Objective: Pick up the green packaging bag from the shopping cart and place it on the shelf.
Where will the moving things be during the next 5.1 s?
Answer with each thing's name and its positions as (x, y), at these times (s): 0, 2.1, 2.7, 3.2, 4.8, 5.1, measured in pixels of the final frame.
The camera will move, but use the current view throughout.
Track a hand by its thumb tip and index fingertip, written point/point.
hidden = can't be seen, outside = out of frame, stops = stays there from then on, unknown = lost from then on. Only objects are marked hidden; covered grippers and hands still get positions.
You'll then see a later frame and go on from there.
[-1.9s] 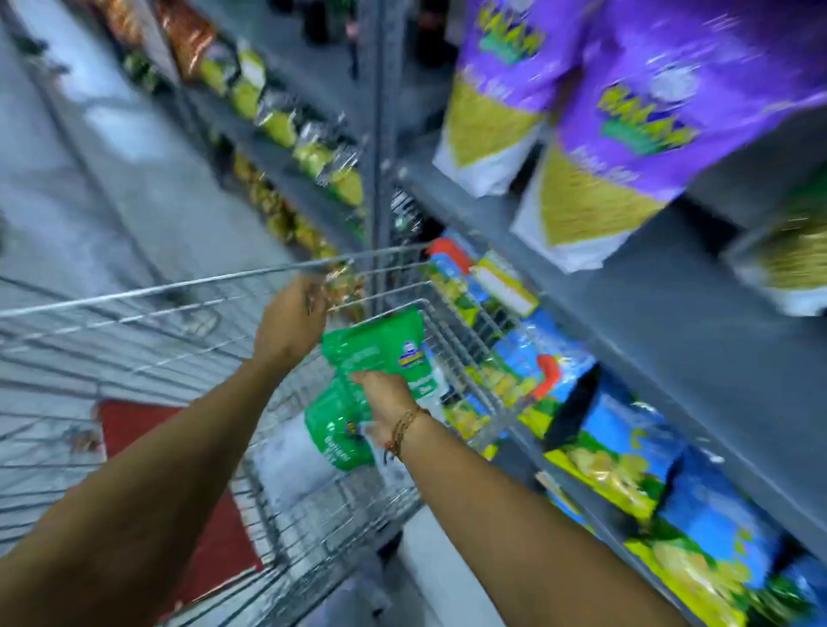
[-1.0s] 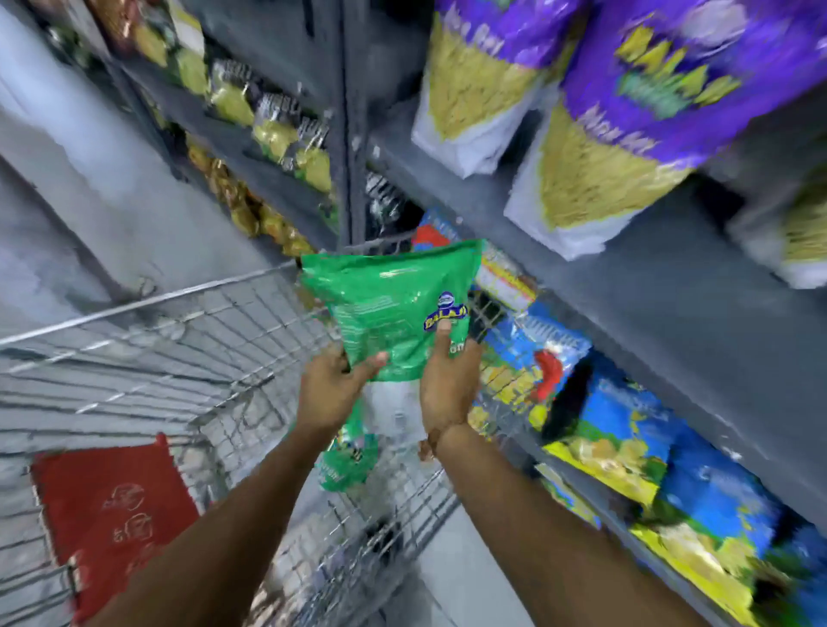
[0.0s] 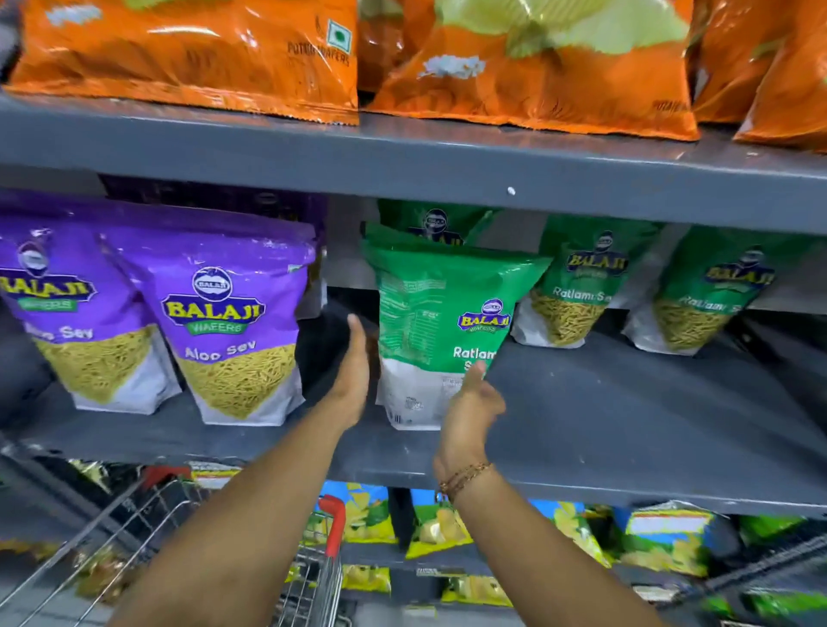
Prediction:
green Balaji Ratlami Sev bag: (442, 326) (411, 340) stops
green Balaji Ratlami Sev bag: hidden (94, 611) (622, 361) (609, 338) hidden hidden
left hand: (364, 314)/(409, 338) outside (563, 384)/(551, 393) (538, 330)/(572, 364) unknown
right hand: (479, 355)/(464, 367) (183, 572)/(191, 601) (707, 343)/(671, 363) (662, 360)/(617, 366) unknown

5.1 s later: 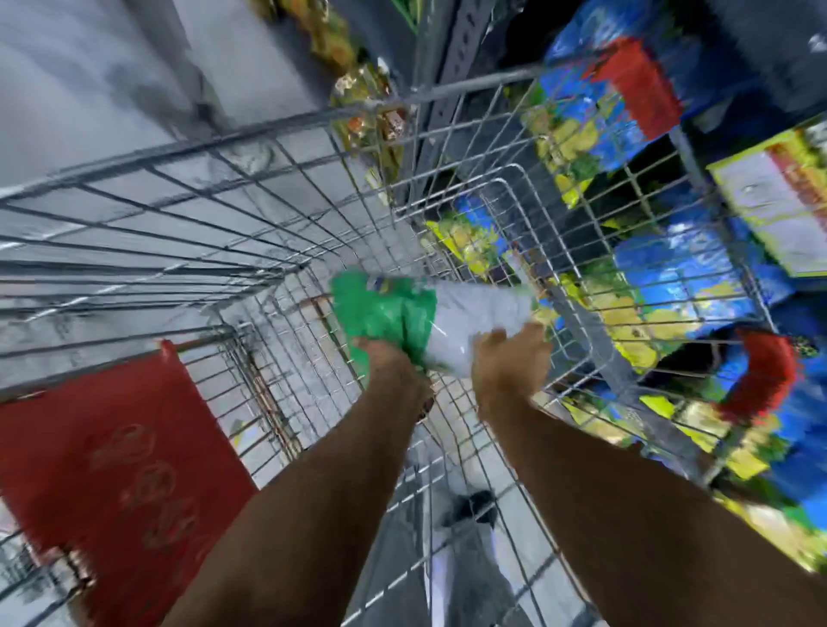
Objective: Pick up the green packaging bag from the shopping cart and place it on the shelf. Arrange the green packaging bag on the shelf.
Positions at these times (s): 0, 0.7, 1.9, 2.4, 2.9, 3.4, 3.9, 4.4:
green Balaji Ratlami Sev bag: (433, 323) (434, 313) outside outside outside outside outside outside
left hand: (361, 324)/(399, 335) (419, 328)/(420, 337) unknown
right hand: (498, 333)/(532, 324) (490, 302)/(487, 320) unknown

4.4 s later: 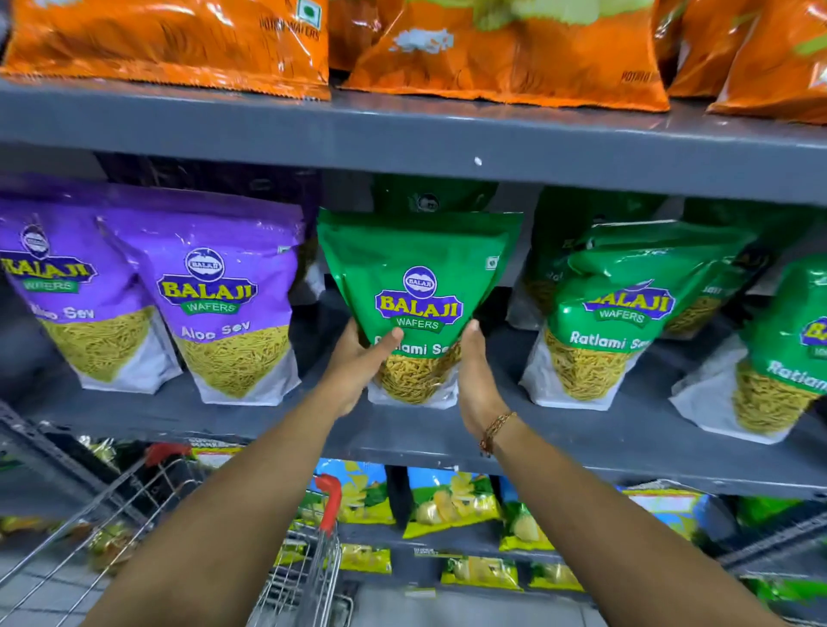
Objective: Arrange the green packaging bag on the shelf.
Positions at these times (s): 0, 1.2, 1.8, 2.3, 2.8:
green Balaji Ratlami Sev bag: (417, 308) (387, 308) stops
green Balaji Ratlami Sev bag: (614, 314) (620, 317) (633, 315) stops
green Balaji Ratlami Sev bag: (782, 356) (782, 356) (770, 339) (724, 334) (710, 333)
left hand: (400, 334)/(390, 316) (614, 338)/(568, 314) (735, 386)/(743, 410) (746, 274)/(766, 273) outside/(751, 350)
right hand: (469, 319)/(449, 313) (688, 312)/(637, 310) outside outside outside/(788, 355)

